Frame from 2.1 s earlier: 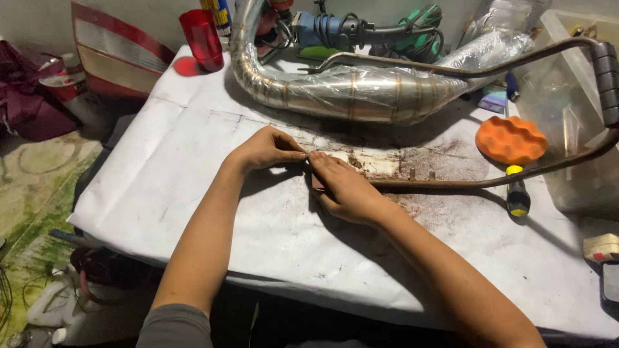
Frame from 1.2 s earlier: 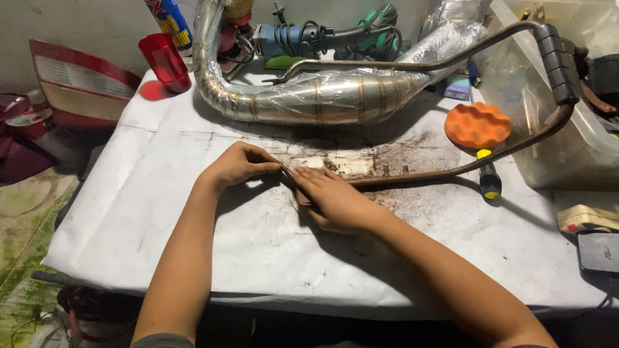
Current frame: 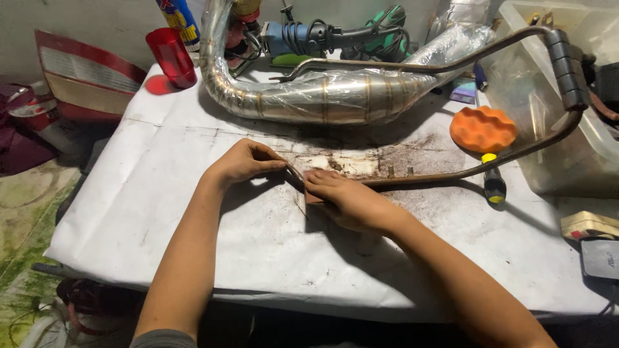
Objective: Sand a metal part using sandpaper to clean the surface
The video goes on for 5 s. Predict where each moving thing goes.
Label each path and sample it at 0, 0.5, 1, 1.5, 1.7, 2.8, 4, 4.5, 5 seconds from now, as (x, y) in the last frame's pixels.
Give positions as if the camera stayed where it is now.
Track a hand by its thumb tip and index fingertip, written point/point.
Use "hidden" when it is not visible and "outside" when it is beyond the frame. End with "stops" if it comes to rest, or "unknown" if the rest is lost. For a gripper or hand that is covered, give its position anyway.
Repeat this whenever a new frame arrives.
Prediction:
reddish-brown sandpaper: (312, 191) (307, 188) (300, 172) (313, 188) (303, 178) (302, 183) (305, 176) (319, 181) (304, 169)
right hand: (323, 206)/(302, 183) (315, 201)/(295, 175) (301, 201)/(287, 167) (313, 211)/(303, 177) (300, 200)/(293, 166) (298, 194)/(297, 169) (294, 209)/(299, 169) (305, 212)/(310, 176) (290, 210)/(296, 163)

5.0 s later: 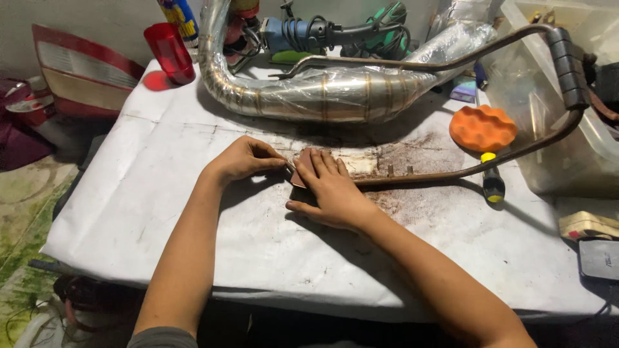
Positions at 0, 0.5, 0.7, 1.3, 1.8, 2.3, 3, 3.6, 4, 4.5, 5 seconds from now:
reddish-brown sandpaper: (304, 167) (313, 171) (312, 172) (319, 176) (314, 176) (309, 168) (307, 170) (319, 177) (319, 175) (308, 169) (309, 170)
left hand: (289, 169)/(288, 163) (288, 167)/(288, 160) (288, 167)/(288, 160) (288, 168)/(287, 162) (287, 166)/(287, 160) (287, 169)/(287, 162) (286, 169)/(291, 149) (287, 168)/(290, 148) (289, 168)/(290, 158) stops
right hand: (289, 208)/(295, 161) (297, 209)/(303, 170) (296, 205)/(302, 168) (305, 211)/(310, 173) (297, 211)/(305, 172) (291, 210)/(299, 169) (291, 211)/(296, 167) (307, 215)/(309, 175) (305, 206)/(308, 174) (288, 205)/(296, 164) (289, 207)/(297, 166)

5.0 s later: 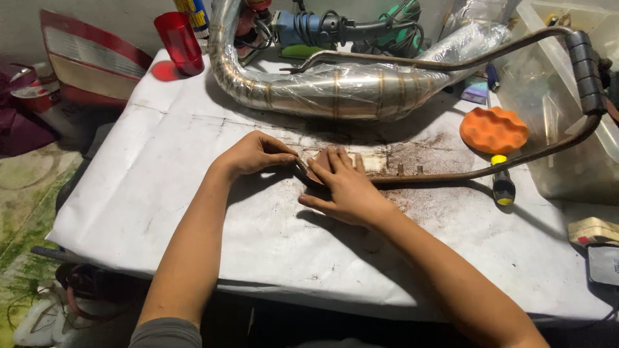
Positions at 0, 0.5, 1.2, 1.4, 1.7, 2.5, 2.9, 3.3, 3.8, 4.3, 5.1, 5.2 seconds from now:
rusty U-shaped metal bar with black grip: (464, 176) (466, 176) (466, 174) (465, 177) (463, 175) (464, 174) (464, 174) (466, 174) (471, 174) (480, 171) (467, 173) (468, 173)
reddish-brown sandpaper: (320, 165) (324, 182) (312, 175) (306, 164) (341, 162) (333, 168) (367, 173) (335, 168) (437, 178) (446, 167) (405, 178) (424, 176)
right hand: (299, 202)/(307, 161) (308, 213)/(318, 168) (290, 215)/(315, 162) (277, 202)/(308, 152) (285, 218)/(316, 160) (291, 228)/(314, 166) (341, 221)/(347, 170) (304, 224)/(313, 162) (406, 214)/(428, 177) (411, 193)/(434, 162) (368, 216)/(385, 171) (396, 203)/(404, 183)

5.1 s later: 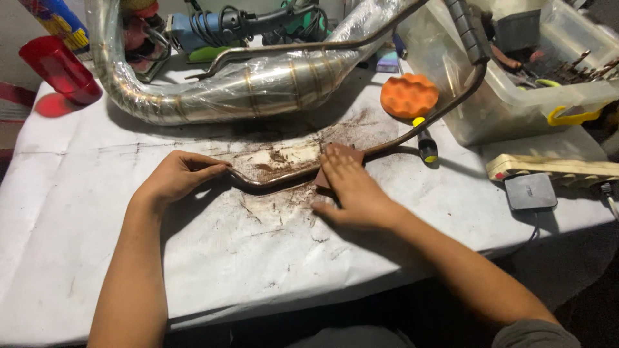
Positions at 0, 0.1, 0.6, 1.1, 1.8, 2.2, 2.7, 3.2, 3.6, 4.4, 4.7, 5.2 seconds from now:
reddish-brown sandpaper: (339, 162) (355, 156) (353, 154) (355, 149) (356, 139) (354, 138) (349, 149) (337, 139) (339, 143) (311, 155) (327, 145) (310, 155)
right hand: (313, 208)/(319, 159) (335, 189)/(338, 167) (336, 182)/(335, 154) (339, 174)/(337, 150) (345, 164)/(342, 157) (345, 162)/(342, 155) (344, 176)/(338, 165) (331, 167)/(328, 161) (334, 175)/(322, 160) (293, 184)/(286, 171) (322, 175)/(312, 162) (300, 183)/(291, 169)

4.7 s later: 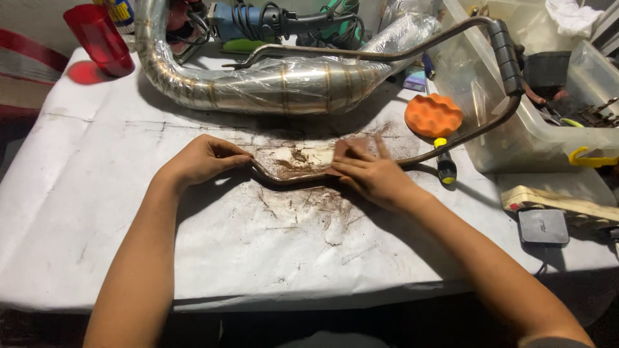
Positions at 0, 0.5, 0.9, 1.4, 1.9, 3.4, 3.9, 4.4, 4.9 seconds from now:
reddish-brown sandpaper: (350, 152) (332, 158) (337, 156) (359, 151) (361, 148) (329, 152) (363, 147) (354, 150) (325, 156)
right hand: (341, 180)/(333, 166) (319, 184)/(312, 170) (315, 185)/(308, 170) (341, 186)/(333, 167) (357, 176)/(347, 161) (311, 187)/(304, 170) (343, 179)/(335, 164) (342, 180)/(334, 165) (310, 182)/(304, 171)

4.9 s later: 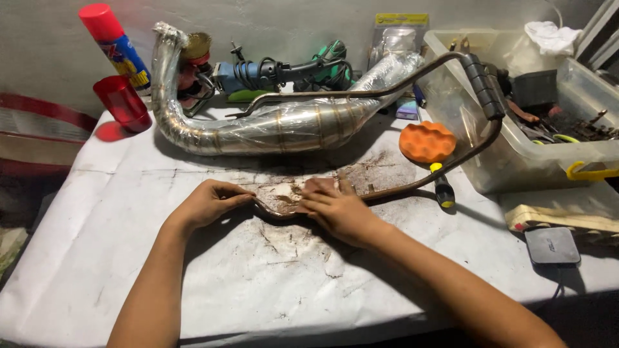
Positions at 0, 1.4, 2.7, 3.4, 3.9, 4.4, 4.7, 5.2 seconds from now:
rusty U-shaped metal bar with black grip: (410, 186) (409, 187) (401, 188) (403, 188) (434, 175) (400, 191) (409, 186) (410, 183)
reddish-brown sandpaper: (320, 189) (358, 182) (358, 186) (323, 188) (408, 181) (405, 172) (441, 163) (461, 188)
left hand: (254, 202)/(255, 197) (255, 199)/(257, 194) (255, 199)/(255, 195) (255, 200)/(256, 195) (254, 200)/(256, 194) (317, 220)/(315, 207) (309, 207)/(312, 200) (311, 207)/(314, 202)
right hand: (308, 215)/(302, 204) (350, 215)/(338, 194) (340, 219)/(332, 198) (310, 227)/(301, 203) (401, 210)/(389, 188) (411, 186)/(397, 163) (469, 148)/(462, 136) (470, 151)/(471, 163)

